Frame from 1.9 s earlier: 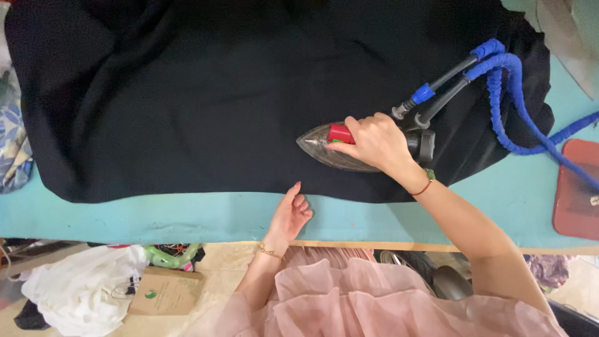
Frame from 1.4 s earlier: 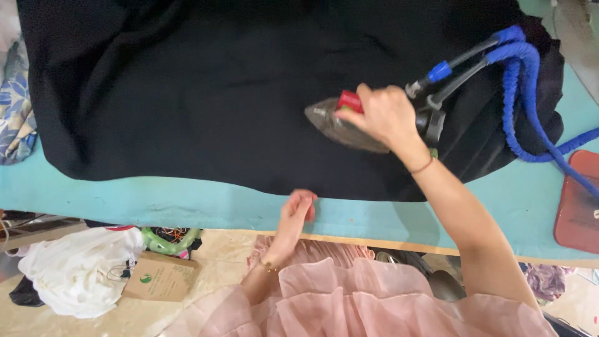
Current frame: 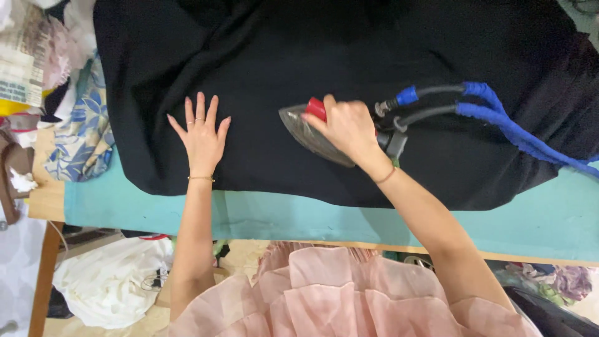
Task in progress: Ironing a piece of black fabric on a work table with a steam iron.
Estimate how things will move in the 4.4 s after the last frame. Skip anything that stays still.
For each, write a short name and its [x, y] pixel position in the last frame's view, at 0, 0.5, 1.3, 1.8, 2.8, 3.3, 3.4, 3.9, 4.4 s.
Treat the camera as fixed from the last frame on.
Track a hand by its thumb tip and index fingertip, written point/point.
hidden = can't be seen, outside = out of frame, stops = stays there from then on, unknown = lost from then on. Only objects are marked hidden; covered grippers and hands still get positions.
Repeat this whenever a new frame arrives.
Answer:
steam iron with red handle: [340, 134] [294, 118] [369, 135] [287, 116] [372, 144] [313, 125] [300, 129] [316, 123] [398, 136]
left hand: [230, 119]/[216, 98] [227, 111]/[215, 90] [227, 116]/[209, 96] [222, 115]/[206, 96] [276, 145]/[260, 123] [319, 198]/[315, 176] [318, 198]/[315, 179] [315, 197]/[315, 183] [322, 203]/[322, 182]
right hand: [302, 117]/[332, 115] [252, 100]/[281, 98] [334, 122]/[365, 118] [244, 95]/[273, 94] [337, 131]/[367, 127] [271, 116]/[303, 109] [256, 121]/[289, 112] [275, 110]/[303, 104] [368, 123]/[397, 121]

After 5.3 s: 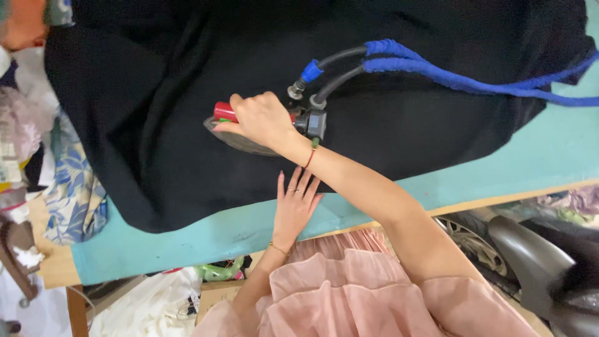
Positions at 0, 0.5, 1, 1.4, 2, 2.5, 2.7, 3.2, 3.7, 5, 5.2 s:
steam iron with red handle: [264, 128] [360, 140] [396, 109] [389, 103] [370, 107] [299, 126] [277, 120] [367, 143] [409, 103] [369, 139] [378, 124]
left hand: [322, 196]/[317, 176] [321, 196]/[316, 178] [321, 196]/[317, 179] [320, 196]/[317, 178] [318, 197]/[316, 184] [316, 200]/[319, 189] [313, 199]/[316, 188] [311, 200]/[315, 189] [312, 200]/[315, 190] [320, 206]/[322, 189] [319, 206]/[321, 189]
right hand: [214, 130]/[246, 111] [324, 141]/[350, 125] [363, 105]/[395, 95] [355, 95]/[384, 87] [335, 100]/[362, 88] [254, 127]/[284, 111] [230, 112]/[260, 102] [332, 143]/[360, 129] [378, 101]/[411, 88] [333, 141]/[360, 124] [339, 120]/[367, 106]

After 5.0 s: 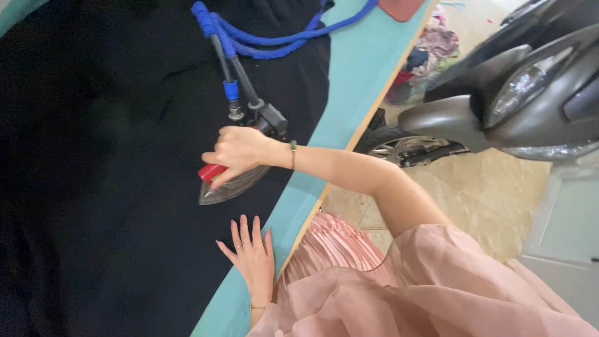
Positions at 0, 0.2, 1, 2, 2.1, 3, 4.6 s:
steam iron with red handle: [239, 159] [234, 142] [224, 145] [221, 155] [219, 165] [210, 163] [315, 72]
left hand: [268, 232]/[256, 220] [267, 233]/[256, 221] [266, 236]/[253, 223] [267, 230]/[259, 218] [267, 229]/[259, 218] [270, 218]/[253, 209] [249, 210]/[230, 206]
right hand: [214, 190]/[222, 156] [202, 171]/[213, 139] [186, 176]/[200, 141] [185, 187]/[197, 152] [185, 197]/[195, 162] [185, 190]/[195, 156] [305, 82]/[295, 75]

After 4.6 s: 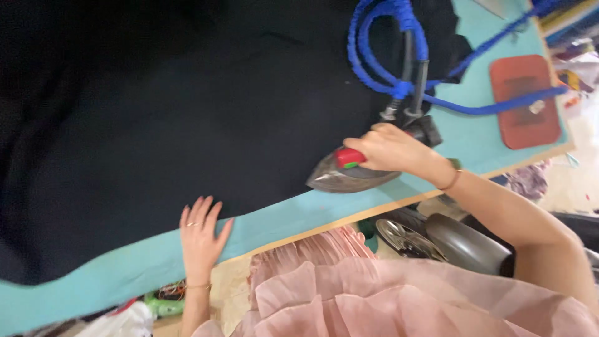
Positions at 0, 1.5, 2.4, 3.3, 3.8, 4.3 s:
steam iron with red handle: [373, 160] [559, 109] hidden [541, 129] stops
large black fabric piece: [206, 112] [206, 112] [243, 110] [257, 58] [264, 69] [323, 89]
left hand: [229, 220]/[218, 205] [145, 233]/[144, 227] [65, 302]/[50, 290] [257, 177]/[250, 156] [174, 175]/[171, 165] [167, 182]/[158, 184]
right hand: [359, 162]/[354, 151] [551, 116]/[586, 89] [217, 205]/[207, 218] [460, 159]/[453, 170] [431, 176]/[421, 174] [504, 132]/[484, 108]

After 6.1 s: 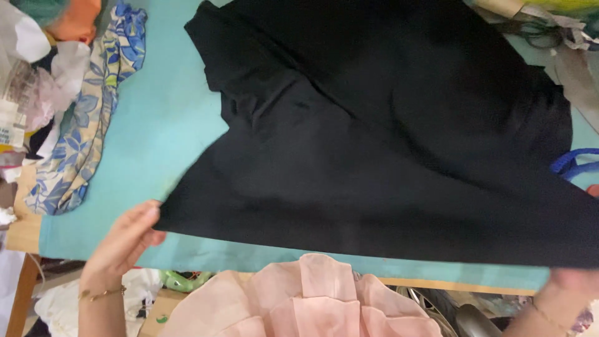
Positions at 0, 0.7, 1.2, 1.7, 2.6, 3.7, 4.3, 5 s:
steam iron with red handle: outside outside outside outside outside outside [558, 258] [363, 179]
large black fabric piece: [374, 140] [354, 109] [343, 91] [348, 115] [343, 122] [333, 138] stops

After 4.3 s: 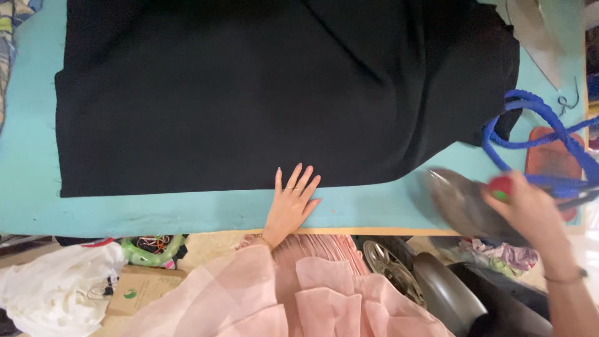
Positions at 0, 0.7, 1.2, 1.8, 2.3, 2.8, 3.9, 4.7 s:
steam iron with red handle: [491, 204] [264, 131] [281, 102] [309, 113] [321, 90] [330, 126] [326, 134] [313, 138]
left hand: [320, 200]/[318, 177] [318, 205]/[322, 194] [316, 206]/[321, 197] [326, 200]/[331, 191] [337, 195]/[335, 176] [335, 197]/[338, 187] [331, 202]/[334, 193] [329, 202]/[327, 193]
right hand: [483, 197]/[503, 179] [269, 141]/[277, 106] [279, 98]/[306, 92] [293, 114]/[321, 104] [292, 85]/[323, 77] [302, 124]/[328, 116] [298, 139]/[324, 124] [284, 139]/[311, 122]

